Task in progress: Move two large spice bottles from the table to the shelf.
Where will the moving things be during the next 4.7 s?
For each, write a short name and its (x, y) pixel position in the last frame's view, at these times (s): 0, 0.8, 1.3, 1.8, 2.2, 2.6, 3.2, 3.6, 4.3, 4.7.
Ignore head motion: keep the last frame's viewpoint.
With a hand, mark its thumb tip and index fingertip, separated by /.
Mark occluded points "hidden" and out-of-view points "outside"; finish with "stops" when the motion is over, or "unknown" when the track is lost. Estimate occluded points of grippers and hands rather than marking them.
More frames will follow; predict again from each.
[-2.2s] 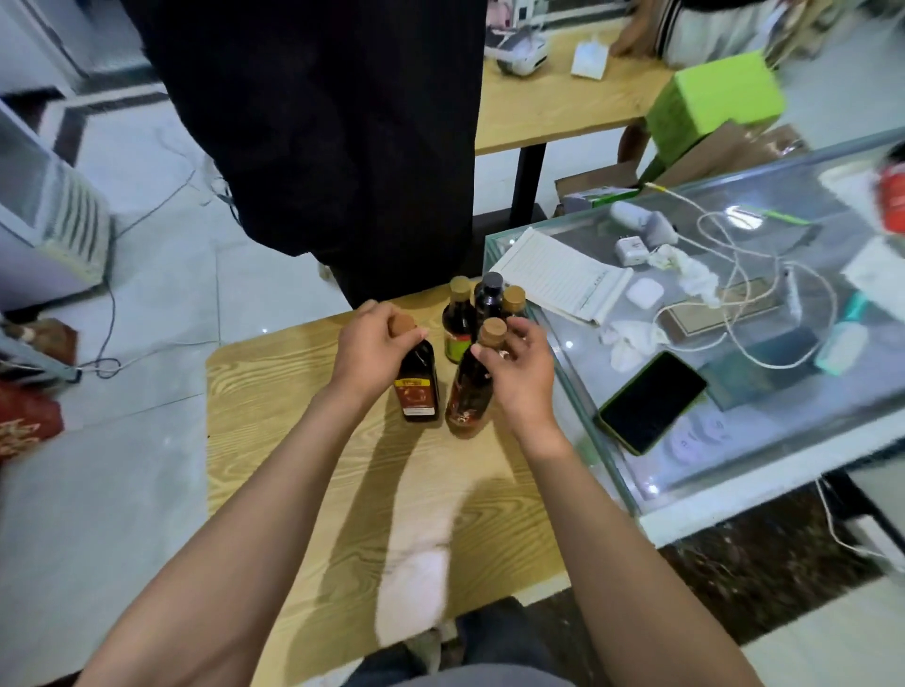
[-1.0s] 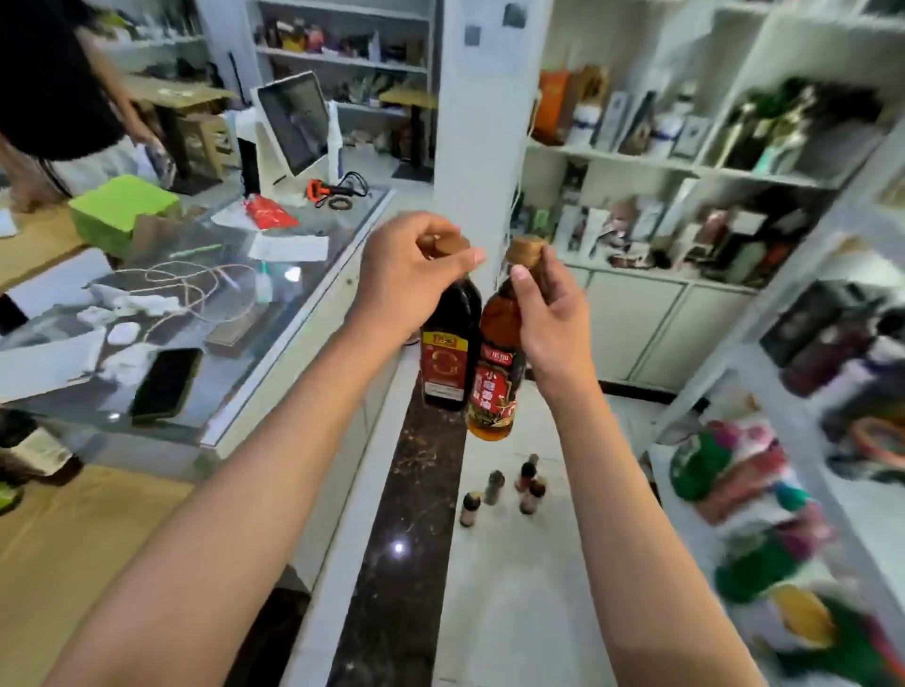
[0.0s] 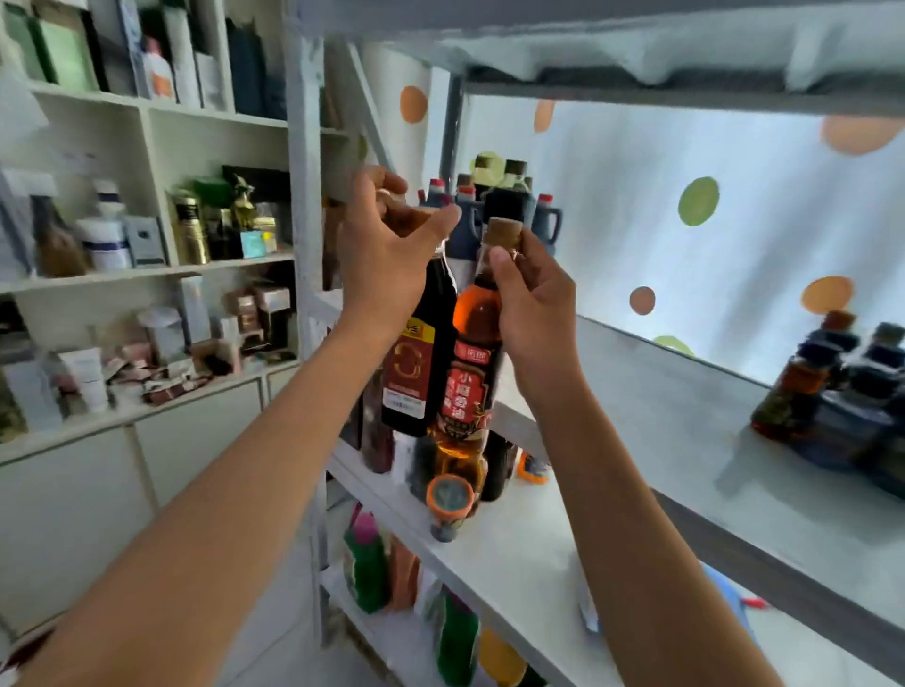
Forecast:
dark sauce bottle with yellow and maroon label: (417, 337) (416, 277) (411, 264) (398, 249) (406, 245) (411, 241) (416, 237) (404, 256) (404, 256) hidden
amber sesame oil bottle with red and black label: (472, 354) (447, 290) (453, 279) (440, 267) (442, 263) (442, 258) (443, 255) (431, 272) (431, 272) hidden
left hand: (460, 208)/(405, 192) (418, 173)/(393, 171) (418, 301)/(391, 249) (407, 291)/(387, 261) (415, 281)/(392, 250) (417, 277)/(397, 246) (408, 278)/(387, 251) (390, 309)/(382, 293) (171, 602)/(128, 564) unknown
right hand: (497, 251)/(485, 233) (445, 196)/(466, 177) (424, 305)/(468, 250) (417, 295)/(449, 261) (418, 292)/(451, 258) (417, 286)/(448, 259) (412, 283)/(446, 262) (407, 319)/(434, 307) (224, 610)/(223, 555) outside

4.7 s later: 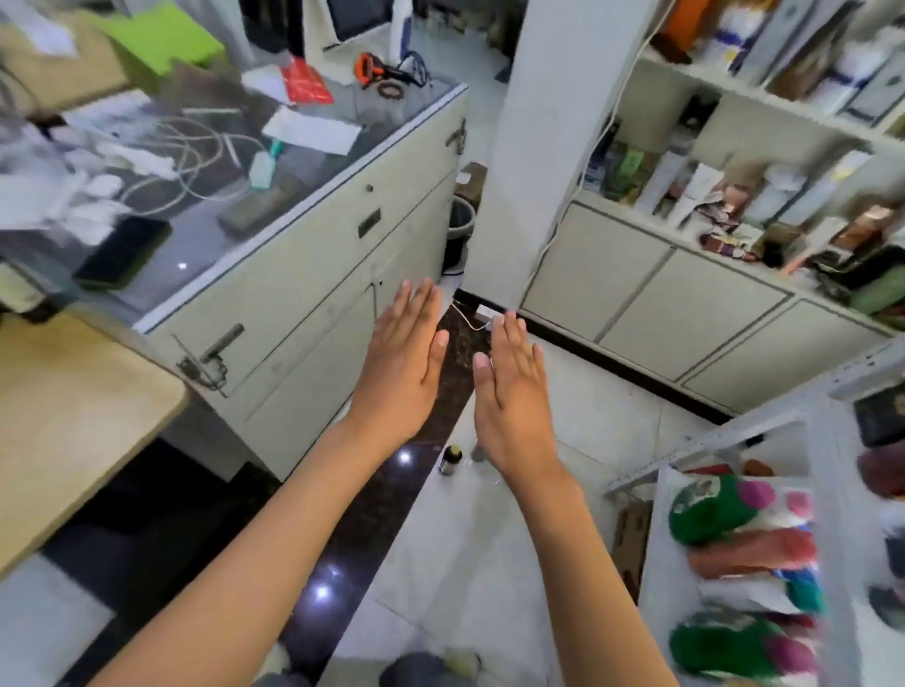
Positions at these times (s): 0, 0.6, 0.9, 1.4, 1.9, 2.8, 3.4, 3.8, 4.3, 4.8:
dark vinegar bottle with green label: hidden outside outside outside outside outside outside (233, 213) outside outside
square soy sauce bottle with cream label: hidden outside outside outside outside outside outside (316, 251) outside outside
left hand: (442, 330)/(431, 281) outside outside outside outside outside outside (280, 89)/(249, 73) outside unknown
right hand: (483, 353)/(499, 313) outside outside outside outside outside outside (323, 129)/(319, 100) outside unknown

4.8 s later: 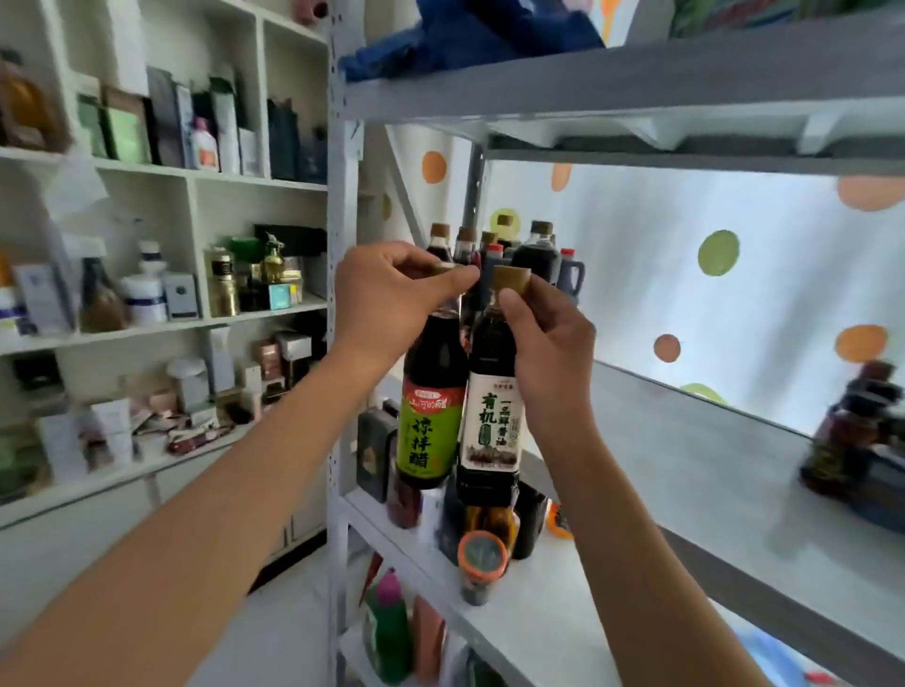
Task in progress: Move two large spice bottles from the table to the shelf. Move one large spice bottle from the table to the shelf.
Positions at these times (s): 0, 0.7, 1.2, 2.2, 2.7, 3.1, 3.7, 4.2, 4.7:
dark vinegar bottle with green label: (433, 394) (460, 324) (469, 319) (420, 310) (417, 304) (419, 304) (415, 315) stops
square soy sauce bottle with cream label: (493, 401) (493, 331) (504, 332) (483, 313) (482, 309) stops
left hand: (482, 269)/(452, 271) (488, 245)/(477, 245) (487, 344)/(447, 300) (432, 333)/(414, 305) (430, 327)/(411, 300) (428, 339)/(400, 321) (401, 442)/(393, 413) outside unknown
right hand: (508, 294)/(498, 276) (512, 267)/(521, 251) (495, 365)/(523, 315) (476, 350)/(496, 339) (477, 348)/(494, 346) (482, 358)/(494, 351) (438, 461)/(453, 435) outside unknown

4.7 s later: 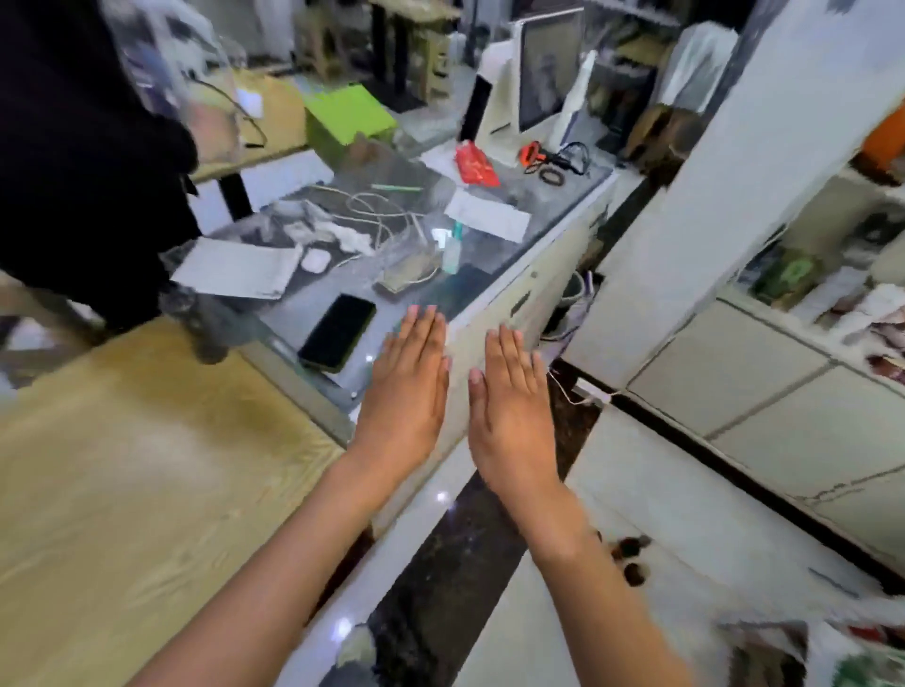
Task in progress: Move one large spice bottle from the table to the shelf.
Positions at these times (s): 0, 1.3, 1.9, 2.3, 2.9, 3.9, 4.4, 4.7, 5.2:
dark gray spice bottle with gray cap: (198, 326) (159, 287) (138, 295) (272, 301) outside hidden hidden outside outside
left hand: (443, 356)/(434, 318) (111, 337)/(100, 346) (153, 370)/(108, 341) (313, 373)/(280, 315) (863, 595)/(860, 514) unknown
right hand: (478, 367)/(493, 329) (168, 301)/(166, 298) (177, 291)/(182, 273) (324, 273)/(336, 246) outside unknown

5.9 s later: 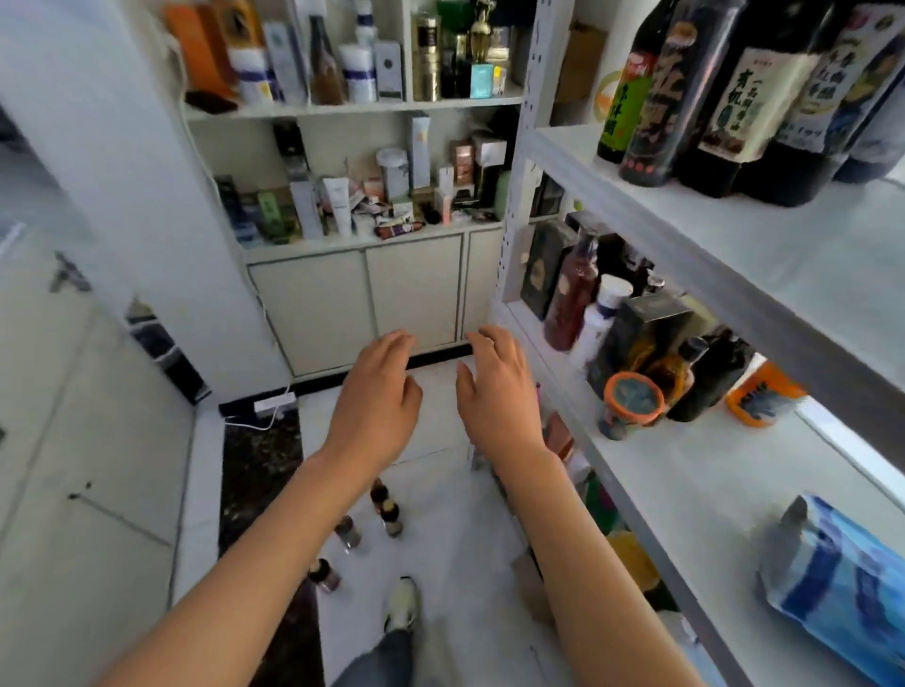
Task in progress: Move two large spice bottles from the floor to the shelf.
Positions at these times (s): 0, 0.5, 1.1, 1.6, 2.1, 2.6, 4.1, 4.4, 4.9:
soy sauce bottle with white and red label: (324, 575) (324, 575) (324, 575) (324, 575) (324, 575) (324, 575) (344, 513) (317, 436) (319, 336)
soy sauce bottle with white and red label: (390, 518) (390, 518) (390, 518) (390, 518) (390, 518) (390, 518) (369, 486) (354, 418) (381, 343)
left hand: (407, 374)/(409, 331) (281, 430)/(265, 381) (198, 457)/(192, 428) (236, 470)/(230, 455) (300, 548)/(298, 547) (319, 573)/(310, 562) (336, 497)/(328, 492) (310, 416)/(304, 397) (303, 265)/(294, 236)
right hand: (465, 367)/(471, 333) (334, 427)/(334, 400) (236, 445)/(235, 427) (309, 450)/(307, 443) (349, 514)/(350, 509) (381, 509)/(384, 491) (365, 467)/(356, 459) (351, 392)/(340, 378) (352, 265)/(369, 237)

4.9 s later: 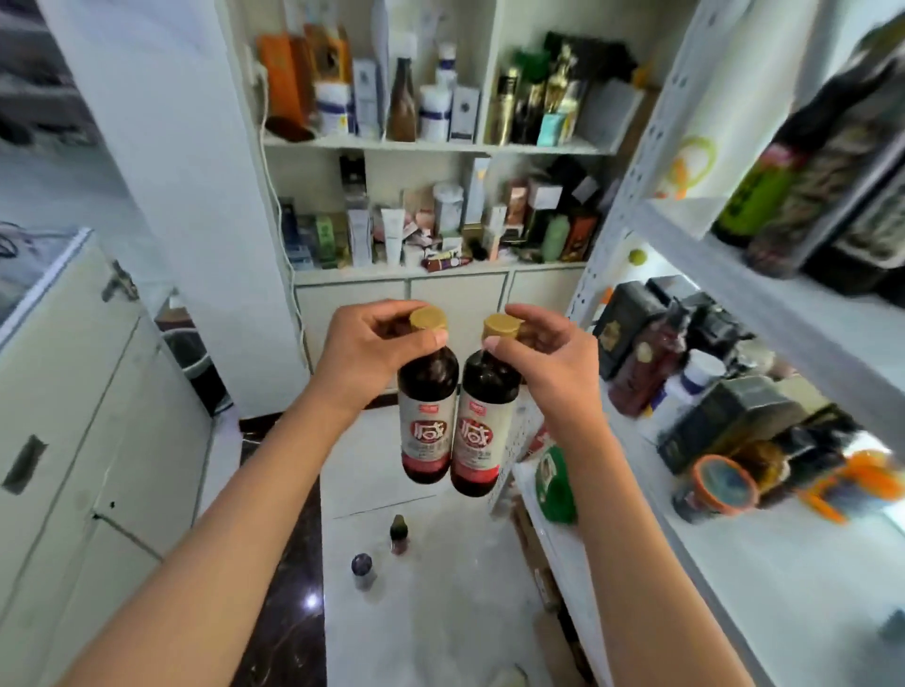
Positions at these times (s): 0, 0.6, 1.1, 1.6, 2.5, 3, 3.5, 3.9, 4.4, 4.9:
soy sauce bottle with white and red label: (427, 404) outside outside outside outside outside outside outside outside outside
soy sauce bottle with white and red label: (485, 414) outside outside outside outside outside outside outside outside outside
left hand: (441, 341)/(437, 311) outside unknown
right hand: (487, 342)/(503, 313) outside unknown

